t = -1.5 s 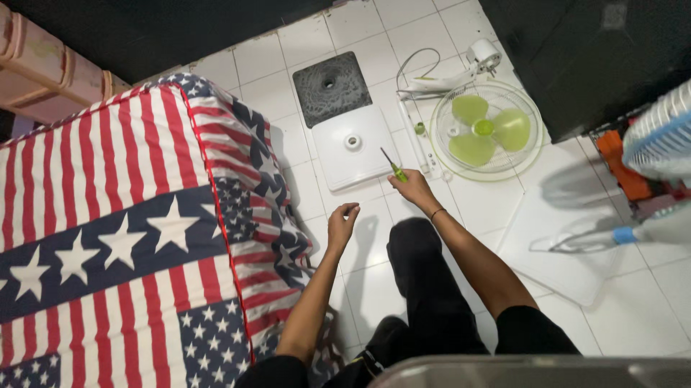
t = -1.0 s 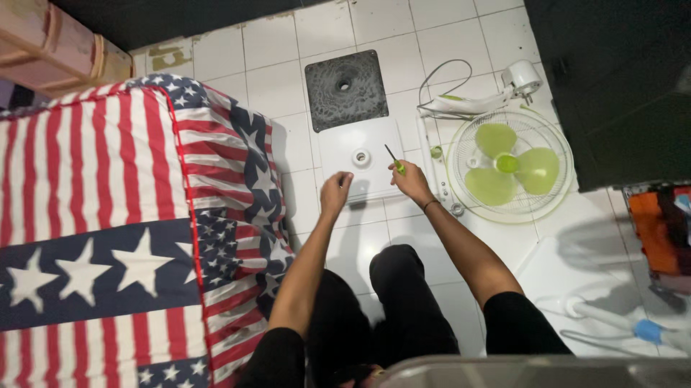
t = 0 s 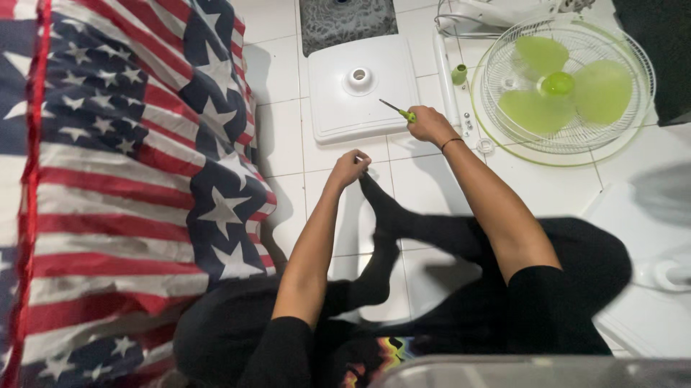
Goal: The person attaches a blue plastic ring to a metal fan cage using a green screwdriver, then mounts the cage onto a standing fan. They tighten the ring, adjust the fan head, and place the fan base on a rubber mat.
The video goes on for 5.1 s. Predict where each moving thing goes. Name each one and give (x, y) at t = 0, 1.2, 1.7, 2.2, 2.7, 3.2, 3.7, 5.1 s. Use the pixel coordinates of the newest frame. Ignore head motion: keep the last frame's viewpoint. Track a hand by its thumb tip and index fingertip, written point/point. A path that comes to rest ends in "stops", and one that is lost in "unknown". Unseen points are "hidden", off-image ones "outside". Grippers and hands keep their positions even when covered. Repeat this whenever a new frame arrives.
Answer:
green-handled screwdriver: (402, 112) (432, 143) (440, 126) (443, 134) stops
white square fan base cover: (362, 86) (362, 86) (362, 86) (367, 79) (369, 80) (384, 64) (432, 16) (443, 1)
dark gray square base plate: (348, 18) (348, 18) (348, 18) (348, 18) (348, 18) (348, 18) (348, 18) (360, 26)
left hand: (369, 160)/(366, 161) (372, 120)/(368, 120) (337, 122)/(332, 121) (340, 106)/(319, 101) (342, 107)/(318, 107) (343, 91)/(328, 92) (355, 58)/(355, 56) (375, 75)/(364, 44)
right hand: (411, 121)/(409, 120) (423, 147)/(434, 132) (424, 128)/(432, 118) (399, 104)/(425, 99) (399, 105)/(431, 97) (430, 84)/(436, 86) (487, 48)/(489, 40) (492, 39)/(498, 31)

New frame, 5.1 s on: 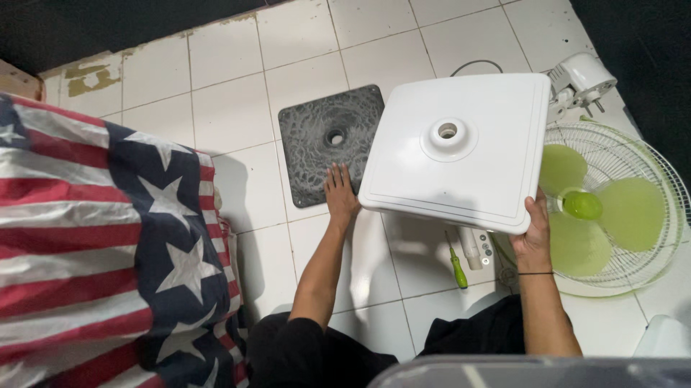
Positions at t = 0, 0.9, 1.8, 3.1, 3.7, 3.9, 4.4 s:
white square fan base cover: (451, 149) (443, 210) (368, 239) (347, 247) (352, 245) (352, 245) (357, 248)
dark gray square base plate: (333, 143) (336, 243) (369, 316) hidden hidden hidden hidden
left hand: (359, 194)/(341, 162) (384, 296)/(358, 265) (304, 285)/(300, 274) (302, 291)/(286, 288) (320, 288)/(290, 287) (320, 289)/(289, 288) (311, 289)/(292, 289)
right hand: (527, 200)/(527, 178) (526, 261)/(519, 232) (452, 267)/(445, 247) (404, 271)/(425, 254) (400, 269)/(431, 265) (401, 266)/(433, 266) (406, 267)/(428, 280)

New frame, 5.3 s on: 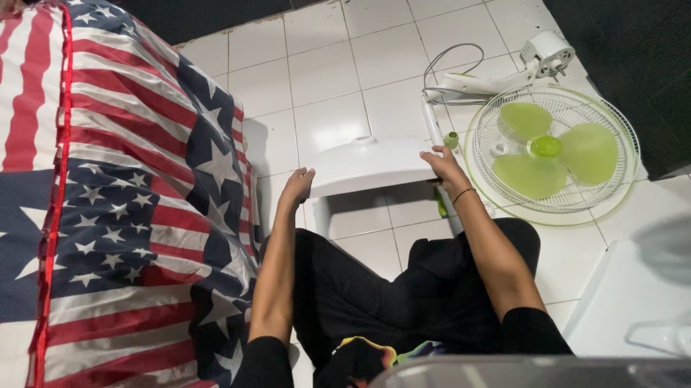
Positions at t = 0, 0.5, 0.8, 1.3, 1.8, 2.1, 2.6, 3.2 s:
white square fan base cover: (369, 163) (369, 162) (366, 162) (354, 147) (353, 131) (352, 123) (349, 96) hidden
dark gray square base plate: hidden hidden hidden (358, 175) (358, 163) (355, 156) (354, 143) (362, 158)
left hand: (313, 169)/(307, 170) (314, 166)/(313, 180) (306, 166)/(303, 180) (285, 152)/(294, 174) (302, 170)/(292, 159) (306, 172)/(295, 159) (301, 156)/(296, 149) (312, 157)/(304, 158)
right hand: (421, 152)/(432, 148) (427, 144)/(423, 145) (425, 142)/(423, 149) (408, 148)/(417, 149) (414, 145)/(428, 121) (412, 147)/(417, 135) (413, 141)/(418, 137) (412, 148)/(420, 150)

